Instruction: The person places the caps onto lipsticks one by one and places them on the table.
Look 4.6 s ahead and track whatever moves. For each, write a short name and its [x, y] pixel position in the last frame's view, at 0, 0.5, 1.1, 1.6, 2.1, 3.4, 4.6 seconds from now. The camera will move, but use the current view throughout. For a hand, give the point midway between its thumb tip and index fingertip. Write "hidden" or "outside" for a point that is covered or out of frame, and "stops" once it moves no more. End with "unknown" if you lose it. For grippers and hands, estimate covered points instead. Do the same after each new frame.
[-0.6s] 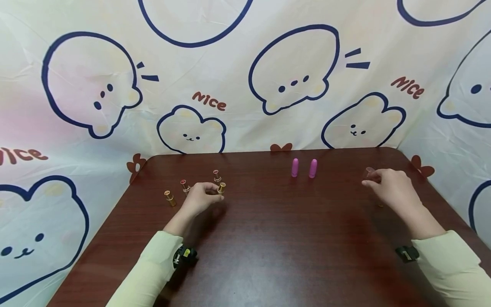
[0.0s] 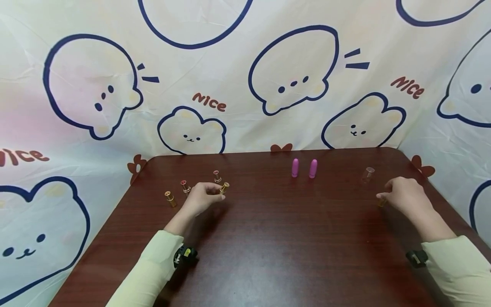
gold lipstick tube: [224, 188] [225, 189] [226, 188] [228, 185] [232, 182] [246, 178] [260, 182]
gold lipstick cap: [382, 202] [383, 199] [382, 199] [371, 191] [346, 183] [295, 178] [279, 181]
left hand: [219, 194] [220, 194] [221, 192] [223, 188] [228, 186] [244, 180] [260, 183]
right hand: [376, 197] [376, 205] [377, 203] [364, 193] [341, 184] [290, 179] [274, 183]

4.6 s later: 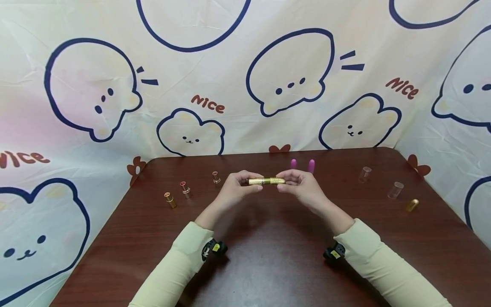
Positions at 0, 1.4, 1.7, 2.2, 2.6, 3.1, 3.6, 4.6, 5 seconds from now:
gold lipstick tube: [259, 182] [260, 184] [259, 186] [269, 177] [284, 168] [294, 165] [299, 165] [301, 180] [300, 181]
gold lipstick cap: [277, 181] [274, 183] [272, 184] [282, 175] [297, 166] [306, 162] [308, 160] [304, 171] [302, 172]
left hand: [258, 183] [262, 186] [261, 187] [248, 187] [225, 185] [194, 178] [165, 174] [156, 188] [162, 193]
right hand: [272, 182] [267, 184] [266, 185] [277, 176] [292, 167] [300, 162] [302, 161] [298, 170] [297, 171]

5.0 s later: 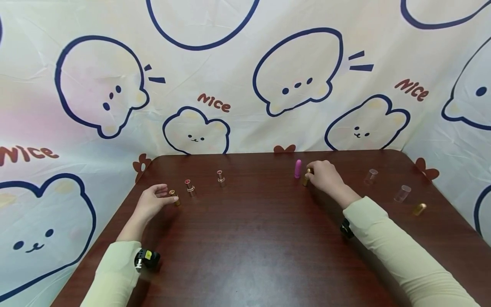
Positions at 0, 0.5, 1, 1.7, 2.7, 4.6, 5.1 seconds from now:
gold lipstick tube: [174, 197] [174, 196] [174, 196] [174, 195] [178, 192] [191, 186] [199, 182]
left hand: [167, 191] [172, 195] [171, 199] [172, 200] [175, 198] [186, 191] [193, 188]
right hand: [302, 171] [300, 171] [301, 172] [307, 171] [354, 172] unknown

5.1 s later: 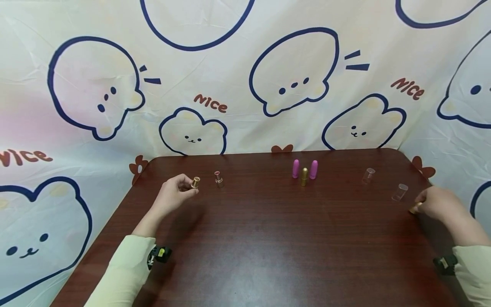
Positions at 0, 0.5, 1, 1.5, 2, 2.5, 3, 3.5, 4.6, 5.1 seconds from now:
gold lipstick tube: [196, 183] [203, 178] [212, 176] [221, 175] [228, 176] [236, 176] [244, 177] [254, 178] [260, 182] [260, 182]
gold lipstick cap: hidden [399, 201] [371, 190] [346, 183] [331, 178] [312, 173] [296, 174] [286, 177] [275, 181] [274, 181]
left hand: [190, 190] [199, 184] [209, 180] [218, 178] [226, 178] [234, 178] [242, 178] [251, 180] [261, 183] [261, 184]

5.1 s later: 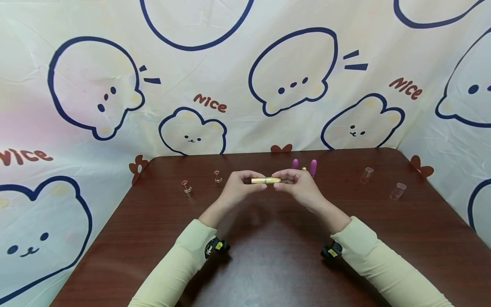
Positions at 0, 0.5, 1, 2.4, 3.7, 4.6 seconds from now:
gold lipstick tube: [259, 181] [259, 181] [261, 178] [281, 170] [281, 175] [282, 176]
gold lipstick cap: [273, 180] [272, 180] [274, 176] [283, 163] stops
left hand: [260, 183] [261, 183] [253, 182] [211, 177] [216, 181] [216, 183]
right hand: [268, 181] [267, 181] [270, 176] [275, 162] [274, 168] [279, 161]

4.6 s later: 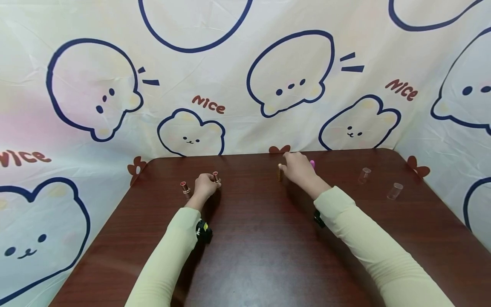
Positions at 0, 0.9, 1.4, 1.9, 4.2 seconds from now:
rose-gold lipstick tube: [216, 177] [218, 178] [219, 177] [218, 176] [226, 179]
right hand: [277, 162] [303, 156] [330, 158] [361, 158] unknown

